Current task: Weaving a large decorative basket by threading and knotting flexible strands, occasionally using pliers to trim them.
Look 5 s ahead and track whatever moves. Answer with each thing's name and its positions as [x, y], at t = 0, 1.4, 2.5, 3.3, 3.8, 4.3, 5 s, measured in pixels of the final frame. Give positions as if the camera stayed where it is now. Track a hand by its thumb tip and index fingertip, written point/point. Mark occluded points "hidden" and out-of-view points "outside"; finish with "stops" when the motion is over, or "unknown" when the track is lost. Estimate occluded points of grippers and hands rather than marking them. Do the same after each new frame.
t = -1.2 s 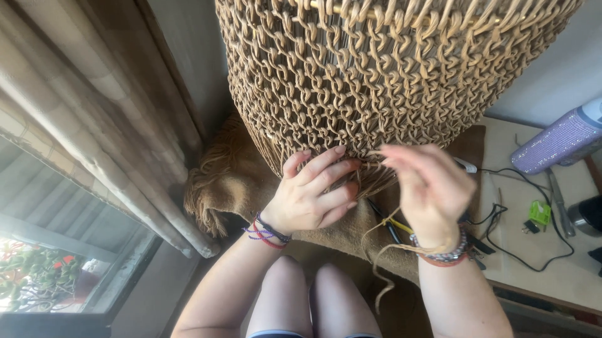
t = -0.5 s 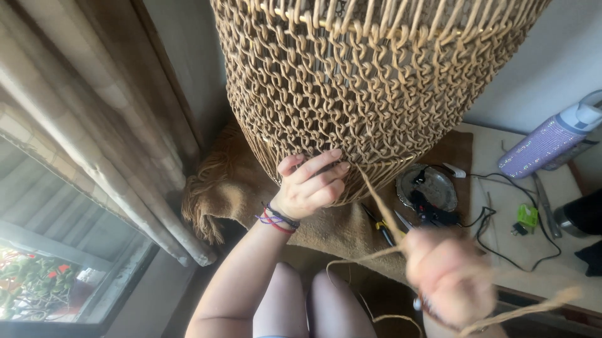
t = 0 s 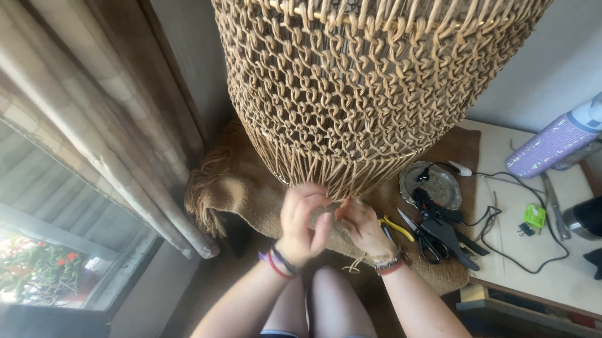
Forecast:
tan weaving strand: [340, 208] [336, 252] [350, 229] [402, 214] [371, 255] [361, 269] [339, 227]
left hand: [327, 215]/[331, 202] [331, 231]/[338, 242] [363, 235]/[365, 249] [386, 222]/[395, 224] [366, 216]/[364, 215] [354, 230]/[328, 232] [332, 211]/[328, 193]
right hand: [341, 213]/[334, 217] [413, 231]/[397, 213] [373, 212]/[375, 195] [408, 213]/[405, 218] [402, 216]/[394, 220] [387, 222]/[379, 220] [347, 191]/[343, 191]

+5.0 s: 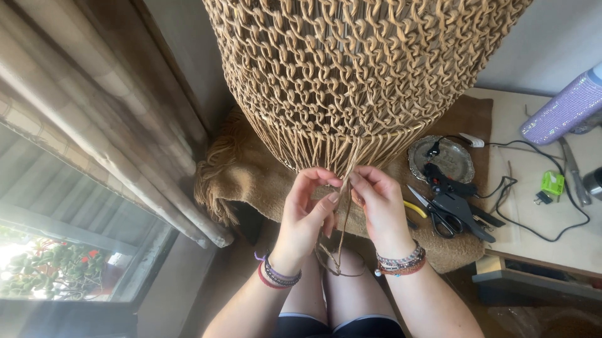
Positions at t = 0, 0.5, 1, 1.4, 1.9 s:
tan weaving strand: [344, 211] [339, 179] [333, 169] [333, 167] [331, 164]
yellow and black pliers: [411, 207] [411, 207] [411, 207] [411, 207] [428, 189]
left hand: [335, 195]/[330, 177] [343, 183]/[339, 182] [336, 171]/[333, 173] [335, 168]/[332, 170] [331, 166]/[330, 169]
right hand: [351, 173]/[347, 174] [352, 159]/[349, 157] [396, 154]/[398, 151] [393, 216]/[406, 197] [461, 226]/[455, 205]

